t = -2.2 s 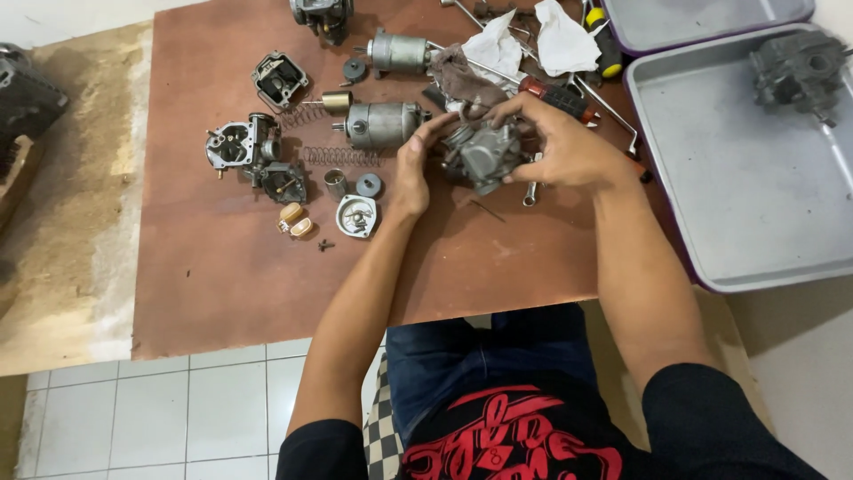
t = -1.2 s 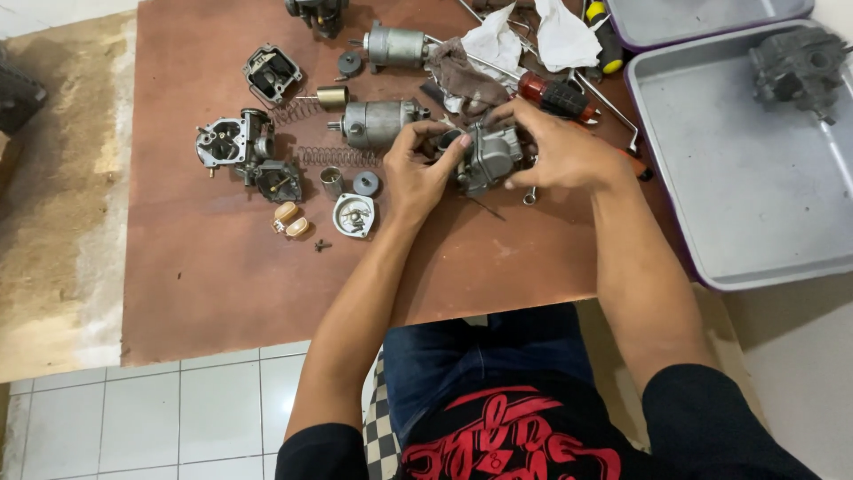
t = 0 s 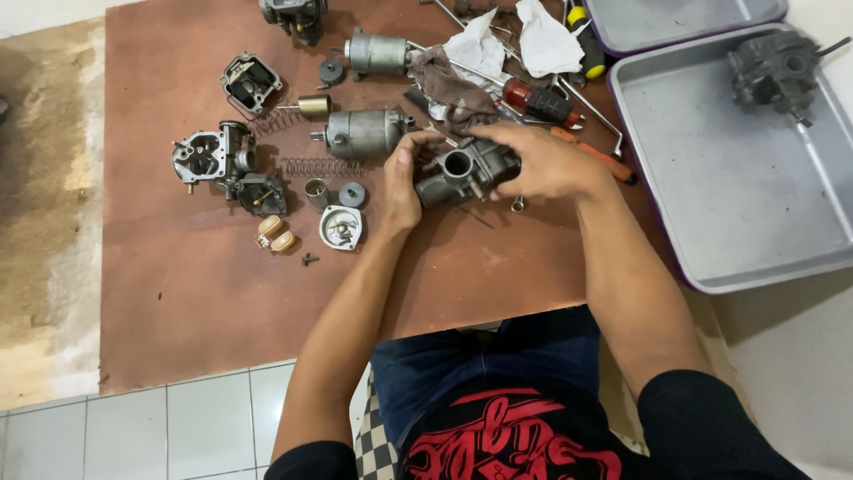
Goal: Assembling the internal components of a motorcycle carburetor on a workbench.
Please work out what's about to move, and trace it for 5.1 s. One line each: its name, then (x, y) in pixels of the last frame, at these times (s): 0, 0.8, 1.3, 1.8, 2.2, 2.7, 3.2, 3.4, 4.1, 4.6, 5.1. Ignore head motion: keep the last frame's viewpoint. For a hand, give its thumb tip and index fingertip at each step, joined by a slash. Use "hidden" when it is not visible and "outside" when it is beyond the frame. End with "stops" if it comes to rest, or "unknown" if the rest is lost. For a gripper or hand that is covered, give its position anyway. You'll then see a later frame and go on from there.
grey metal carburetor body: (467, 171) (501, 95) (551, 53) (541, 38) (533, 59) (489, 81) (451, 134) (445, 151) (448, 159) (449, 148) (457, 145)
brass throttle slide with needle: (315, 107) (315, 107) (315, 107) (315, 107) (315, 107) (315, 107) (315, 107) (315, 107) (315, 107) (315, 107) (314, 87)
left hand: (402, 148)/(443, 137) (383, 146)/(429, 126) (383, 141)/(414, 146) (385, 138)/(415, 144) (391, 140)/(418, 146) (408, 147)/(422, 141) (465, 168)/(421, 117) (469, 176)/(429, 124) (473, 182)/(433, 135) (463, 176)/(425, 131) (468, 176)/(429, 128)
right hand: (494, 199)/(471, 133) (513, 135)/(506, 89) (548, 88)/(526, 47) (516, 89)/(565, 18) (489, 111)/(548, 26) (475, 133)/(487, 78) (442, 178)/(458, 118) (449, 185)/(453, 127) (470, 194)/(460, 132) (403, 74)/(382, 48) (317, 109)/(310, 80)

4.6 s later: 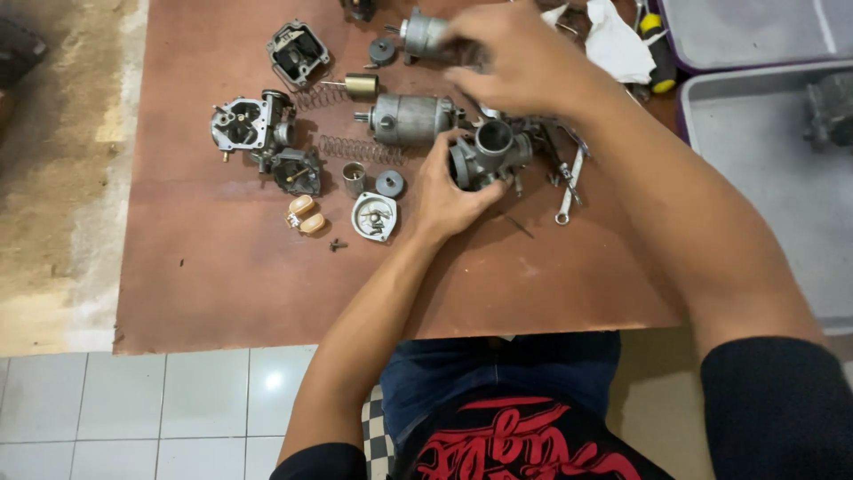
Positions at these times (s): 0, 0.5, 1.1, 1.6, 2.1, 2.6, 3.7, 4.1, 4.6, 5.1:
grey metal carburetor body: (489, 155) (498, 152) (504, 149) (498, 150) (502, 161) (497, 163) (509, 155) (520, 159) (512, 153) (510, 149)
brass throttle slide with needle: (361, 85) (356, 72) (372, 48) (530, 26) (725, 21) (648, 96) (721, 145) (737, 143) hidden hidden
long coil spring: (321, 96) (321, 96) (327, 72) (453, 50) (637, 56) (591, 107) (606, 159) (620, 148) (561, 173) (555, 157)
left hand: (499, 185)/(467, 134) (505, 186)/(471, 131) (507, 183)/(479, 126) (506, 181)/(477, 130) (510, 195)/(489, 132) (514, 192)/(490, 138) (515, 186)/(488, 126) (512, 187)/(499, 131) (513, 181)/(486, 126) (513, 179)/(484, 120)
right hand: (457, 75)/(440, 45) (356, 95)/(353, 64) (378, 62)/(372, 47) (526, 54)/(511, 24) (693, 63)/(681, 29) (636, 114)/(638, 89) (709, 149)/(709, 124) (725, 150)/(739, 123) (668, 167)/(663, 155) (632, 154)/(625, 159)

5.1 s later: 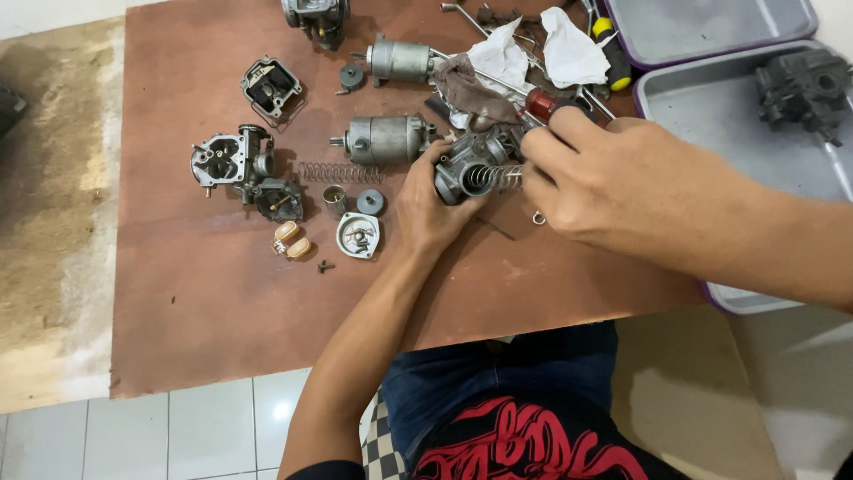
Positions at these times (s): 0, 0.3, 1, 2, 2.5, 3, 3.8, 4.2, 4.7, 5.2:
brass throttle slide with needle: hidden hidden hidden (532, 205) (488, 203) (492, 184) hidden hidden hidden hidden
long coil spring: (496, 177) (490, 177) (482, 188) (485, 186) (472, 177) hidden hidden hidden hidden hidden
right hand: (571, 166)/(565, 171) (557, 173)/(551, 176) (536, 187)/(516, 175) (534, 214)/(509, 192) (487, 206)/(474, 184) (484, 202)/(482, 170) (463, 198)/(459, 128) (460, 199)/(451, 130) (480, 186)/(440, 146) (470, 185)/(451, 135)

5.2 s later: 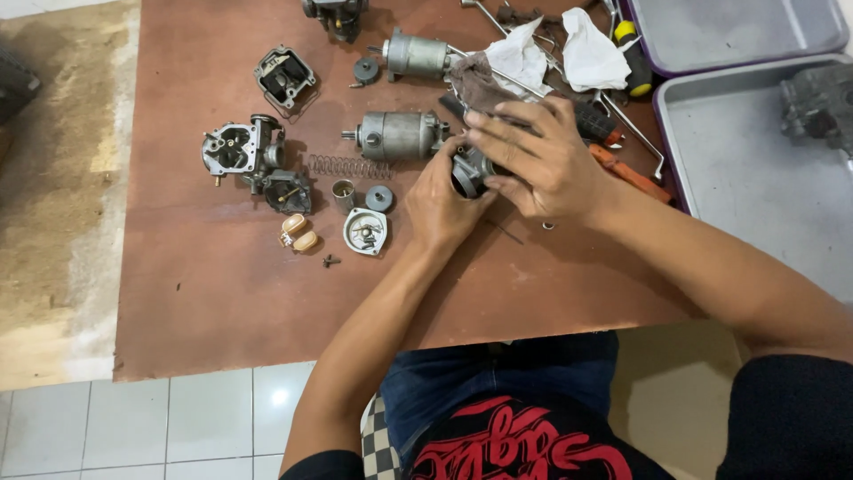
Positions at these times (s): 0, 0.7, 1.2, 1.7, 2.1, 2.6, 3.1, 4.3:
grey metal carburetor body: (475, 168) (482, 167) (493, 168) (499, 165) (498, 163) (494, 149) (489, 139) (491, 135)
brass throttle slide with needle: hidden hidden (527, 170) (533, 167) (529, 166) (522, 132) (508, 108) (513, 103)
left hand: (497, 186)/(460, 141) (501, 189)/(466, 144) (498, 193)/(470, 146) (501, 194)/(474, 145) (503, 189)/(473, 146) (517, 190)/(462, 140) (509, 180)/(456, 137) (500, 165)/(458, 140)
right hand: (484, 183)/(467, 132) (504, 179)/(477, 128) (515, 190)/(501, 137) (519, 190)/(527, 149) (513, 182)/(529, 142) (510, 150)/(510, 102) (507, 122)/(483, 80) (521, 124)/(510, 92)

